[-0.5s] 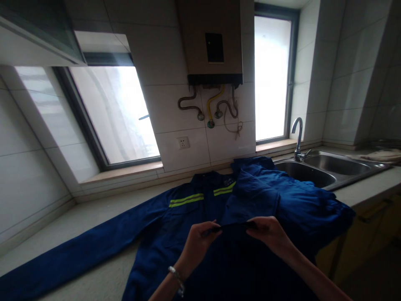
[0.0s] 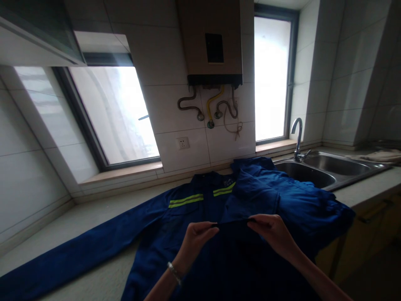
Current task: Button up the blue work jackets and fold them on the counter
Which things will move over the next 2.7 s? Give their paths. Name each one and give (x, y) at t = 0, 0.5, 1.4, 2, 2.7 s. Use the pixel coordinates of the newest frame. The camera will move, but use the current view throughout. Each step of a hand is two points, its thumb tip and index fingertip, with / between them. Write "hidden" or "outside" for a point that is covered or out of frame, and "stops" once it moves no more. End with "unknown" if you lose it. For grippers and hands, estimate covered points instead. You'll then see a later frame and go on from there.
left hand: (219, 230)/(219, 226) (217, 230)/(217, 225) (217, 231)/(218, 226) (216, 228)/(219, 219) (218, 226)/(219, 217)
right hand: (249, 225)/(247, 226) (251, 224)/(248, 223) (232, 232)/(229, 226) (236, 223)/(232, 220) (231, 214)/(228, 214)

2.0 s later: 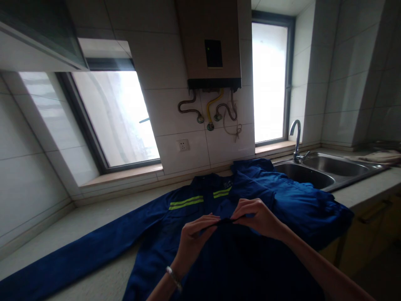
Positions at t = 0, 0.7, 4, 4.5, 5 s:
left hand: (216, 229)/(218, 220) (218, 226)/(219, 218) (89, 272)/(94, 259) unknown
right hand: (235, 224)/(232, 221) (231, 215)/(228, 215) unknown

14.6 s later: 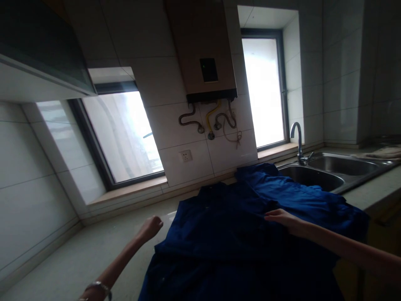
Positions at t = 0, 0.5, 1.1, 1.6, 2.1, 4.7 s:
blue work jacket with yellow reflective stripes: (232, 247) (233, 248) (233, 247) (230, 244) (232, 247) (225, 278)
right hand: (267, 217)/(266, 221) (267, 216)/(265, 218) (265, 216)/(267, 216) (265, 273)/(247, 254) (271, 259)/(255, 240) (293, 191)/(303, 192)

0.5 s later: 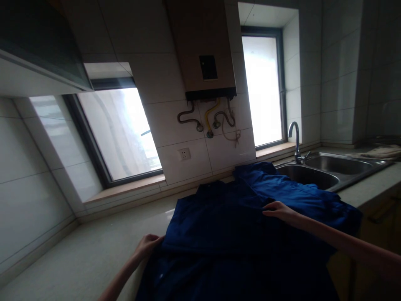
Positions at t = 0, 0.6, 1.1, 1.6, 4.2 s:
blue work jacket with yellow reflective stripes: (231, 244) (231, 244) (227, 241) (230, 243) (223, 273)
right hand: (264, 213)/(262, 215) (262, 213)/(264, 214) (262, 268)/(244, 250) (268, 254)/(253, 237) (289, 189)/(299, 190)

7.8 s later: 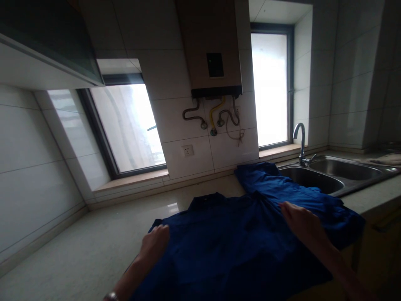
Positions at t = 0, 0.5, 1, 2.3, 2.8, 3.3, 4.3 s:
blue work jacket with yellow reflective stripes: (226, 253) (223, 248) (223, 244) (219, 243) stops
left hand: (166, 234)/(167, 236) (221, 198)/(219, 203) (222, 197)/(221, 199) (197, 196)/(196, 201) (195, 202)/(194, 208) (194, 198)/(194, 200) (186, 198)/(188, 197)
right hand: (280, 210)/(282, 217) (229, 196)/(228, 199) (228, 194)/(227, 196) (219, 206)/(216, 203) (222, 194)/(221, 198) (221, 192)/(222, 192) (207, 214)/(208, 203)

